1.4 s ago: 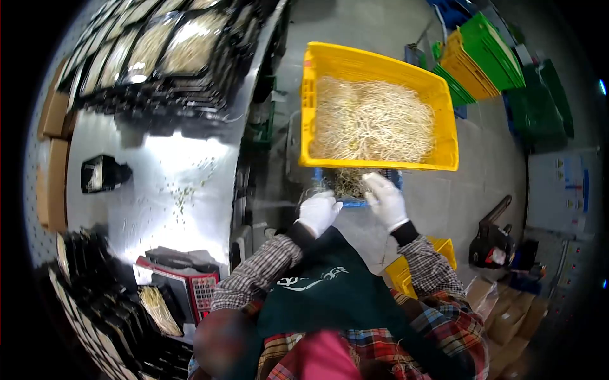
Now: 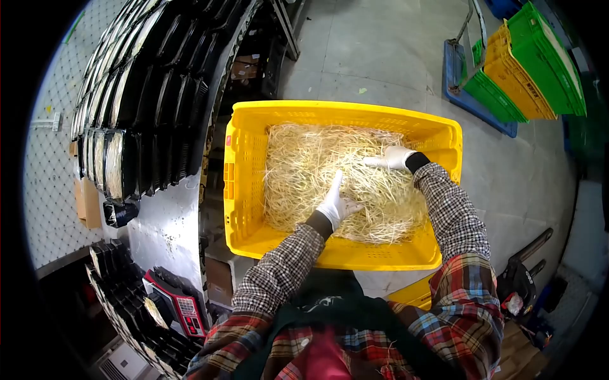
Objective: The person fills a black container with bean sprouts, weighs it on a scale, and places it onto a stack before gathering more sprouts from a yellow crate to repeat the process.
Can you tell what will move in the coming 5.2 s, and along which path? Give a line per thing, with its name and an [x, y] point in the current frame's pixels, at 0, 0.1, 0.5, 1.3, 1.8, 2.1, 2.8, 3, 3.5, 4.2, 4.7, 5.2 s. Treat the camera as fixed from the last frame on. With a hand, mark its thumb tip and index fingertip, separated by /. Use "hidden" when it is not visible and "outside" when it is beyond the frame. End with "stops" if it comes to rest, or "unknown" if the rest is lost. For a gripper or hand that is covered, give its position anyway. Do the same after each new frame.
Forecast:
large bunch of bean sprouts: [383, 192] [380, 192] [377, 194] [364, 191] [210, 288] [130, 285] [139, 249] [134, 248] [132, 237] [146, 241] [146, 241] [140, 248]
handful of bean sprouts: hidden hidden hidden hidden hidden hidden hidden hidden hidden [151, 208] [119, 222] [129, 216]
left hand: [338, 167]/[343, 190] [339, 167]/[344, 186] [337, 172]/[344, 188] [361, 181]/[373, 176] [175, 284]/[198, 249] [123, 297]/[125, 280] [160, 267]/[169, 259] [164, 271]/[153, 267] [146, 250]/[131, 238] [163, 248]/[137, 235] [167, 248]/[145, 234] [160, 258]/[142, 244]
right hand: [365, 162]/[386, 158] [364, 161]/[385, 156] [362, 166]/[383, 165] [371, 182]/[373, 162] [165, 294]/[180, 246] [120, 296]/[125, 280] [120, 230]/[116, 217] [147, 239]/[131, 211] [141, 229]/[126, 220] [149, 211]/[150, 191] [115, 210]/[115, 206] [136, 213]/[127, 197]

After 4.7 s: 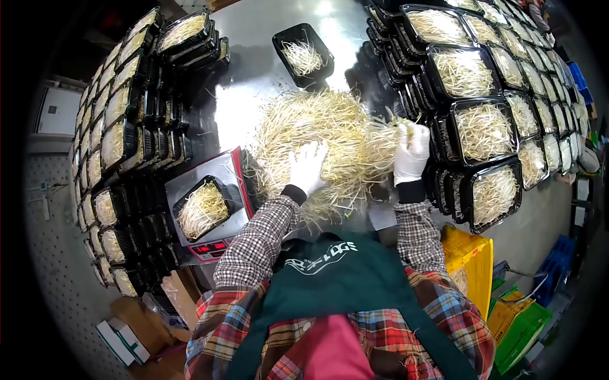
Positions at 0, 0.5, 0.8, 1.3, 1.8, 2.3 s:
handful of bean sprouts: hidden hidden hidden [321, 115] [383, 101] [388, 116]
left hand: [325, 184]/[325, 144] [321, 191]/[315, 149] [298, 109]/[284, 92] [306, 131]/[297, 115] [307, 129]/[295, 116] [310, 142]/[299, 119]
right hand: [399, 127]/[403, 124] [373, 140]/[389, 119] [353, 104]/[379, 111] [319, 115]/[326, 100] [378, 104]/[393, 90] [351, 144]/[343, 128]

